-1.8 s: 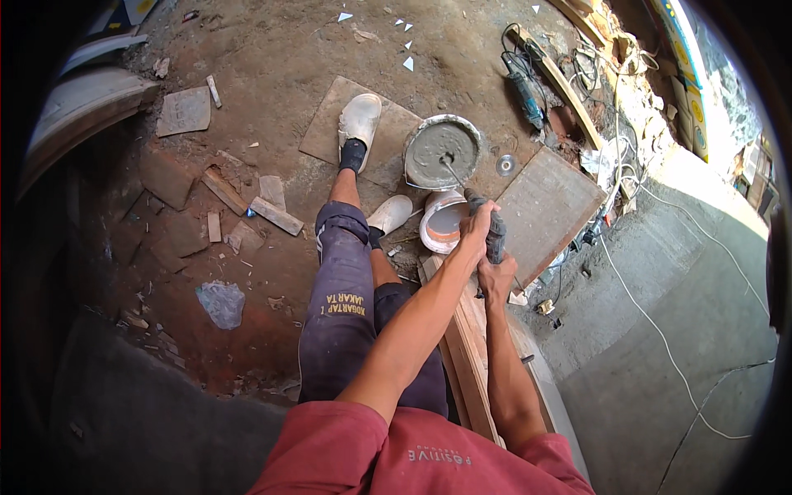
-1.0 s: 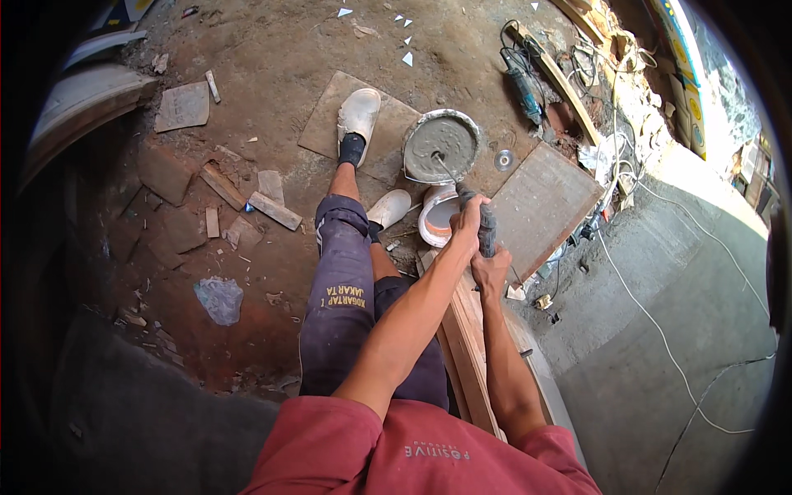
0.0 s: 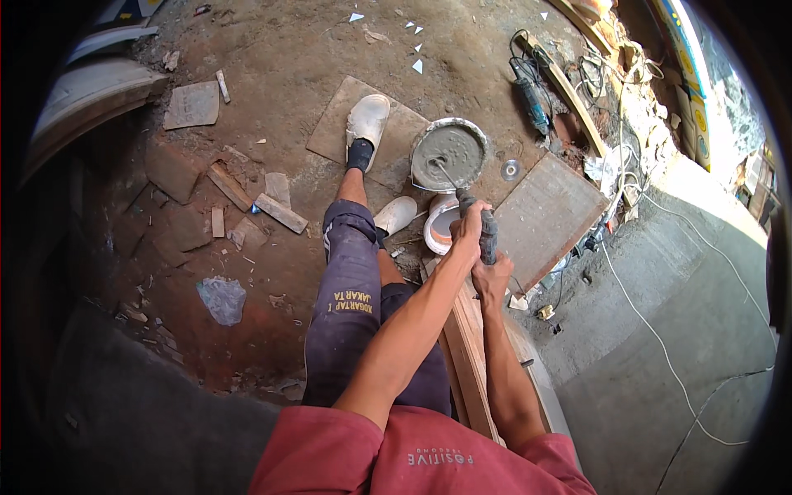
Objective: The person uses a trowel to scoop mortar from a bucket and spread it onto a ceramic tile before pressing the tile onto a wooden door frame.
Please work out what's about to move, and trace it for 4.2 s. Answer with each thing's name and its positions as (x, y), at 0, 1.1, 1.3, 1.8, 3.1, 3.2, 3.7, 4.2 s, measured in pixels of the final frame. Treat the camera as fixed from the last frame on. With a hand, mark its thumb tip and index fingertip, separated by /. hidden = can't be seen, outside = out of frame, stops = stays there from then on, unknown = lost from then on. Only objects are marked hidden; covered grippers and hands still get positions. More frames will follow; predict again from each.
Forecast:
gray electric drill with mixing paddle: (478, 219) (476, 206) (478, 214) (480, 200) (497, 216) (495, 219) (486, 223) (495, 210)
left hand: (484, 199)/(480, 210) (484, 189)/(480, 200) (487, 192)/(482, 203) (489, 184)/(485, 194) (506, 201)/(500, 211) (504, 204)/(498, 215) (492, 204)/(491, 213) (504, 195)/(498, 207)
right hand: (475, 245)/(483, 253) (474, 236)/(479, 241) (475, 238)/(481, 246) (477, 228)/(483, 235) (490, 242)/(495, 251) (487, 244)/(492, 252) (481, 247)/(485, 254) (489, 234)/(497, 241)

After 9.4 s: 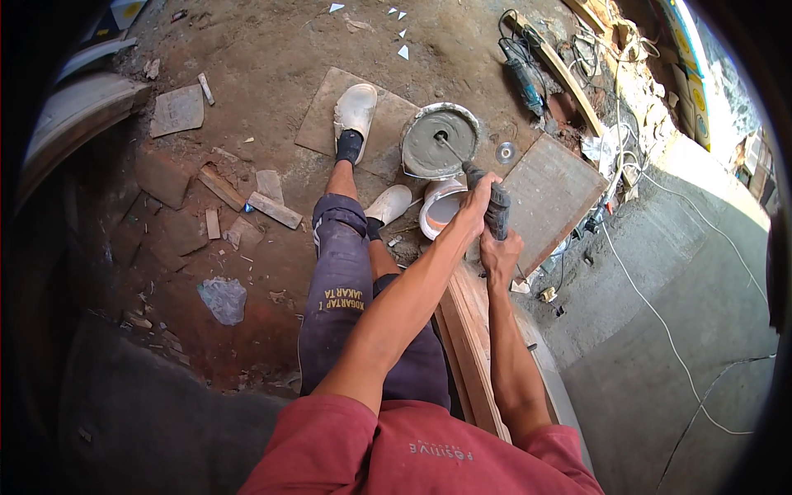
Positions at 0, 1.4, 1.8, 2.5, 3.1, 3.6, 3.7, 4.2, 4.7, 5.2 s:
gray electric drill with mixing paddle: (489, 193) (491, 184) (493, 201) (480, 200) (472, 205) (460, 251) (451, 269) (391, 292) (428, 324) (461, 287)
left hand: (496, 176)/(492, 188) (499, 167)/(499, 180) (499, 182)/(495, 195) (490, 182)/(485, 196) (482, 191)/(476, 203) (476, 247)/(469, 260) (470, 263)/(460, 272) (403, 293)/(407, 295) (444, 327)/(439, 330) (475, 274)/(467, 290)
right hand: (485, 219)/(493, 224) (487, 210)/(496, 218) (489, 228)/(495, 235) (474, 229)/(480, 234) (467, 231)/(469, 237) (448, 283)/(456, 283) (439, 302)/(448, 296) (389, 327)/(408, 310) (416, 355)/(432, 342) (451, 300)/(455, 300)

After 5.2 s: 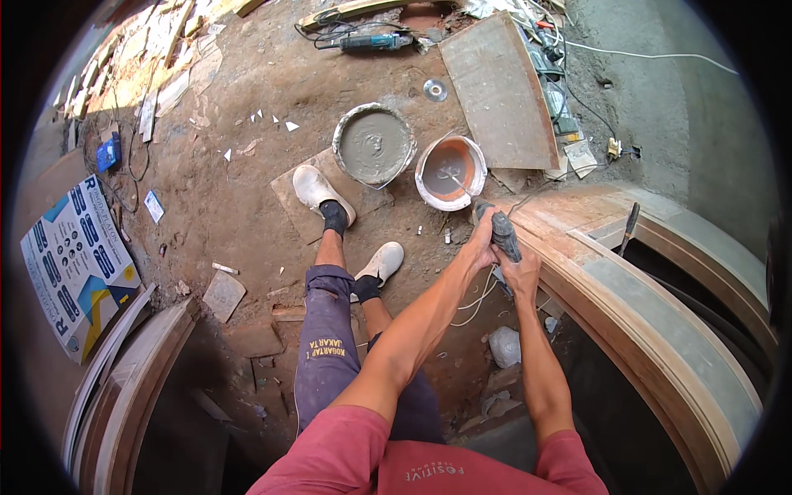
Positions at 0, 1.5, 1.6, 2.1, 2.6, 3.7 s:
gray electric drill with mixing paddle: (496, 224) (487, 182) (491, 195) (518, 239) (516, 242) (509, 234)
left hand: (496, 202)/(505, 221) (373, 275)/(370, 281) (375, 276)/(374, 281) (371, 274)/(373, 279) (373, 272)/(375, 277) (375, 266)/(380, 273)
right hand: (498, 243)/(505, 239) (511, 201)/(522, 189) (517, 206)/(520, 193) (548, 232)/(539, 227) (548, 234)/(545, 232) (520, 211)/(506, 189)

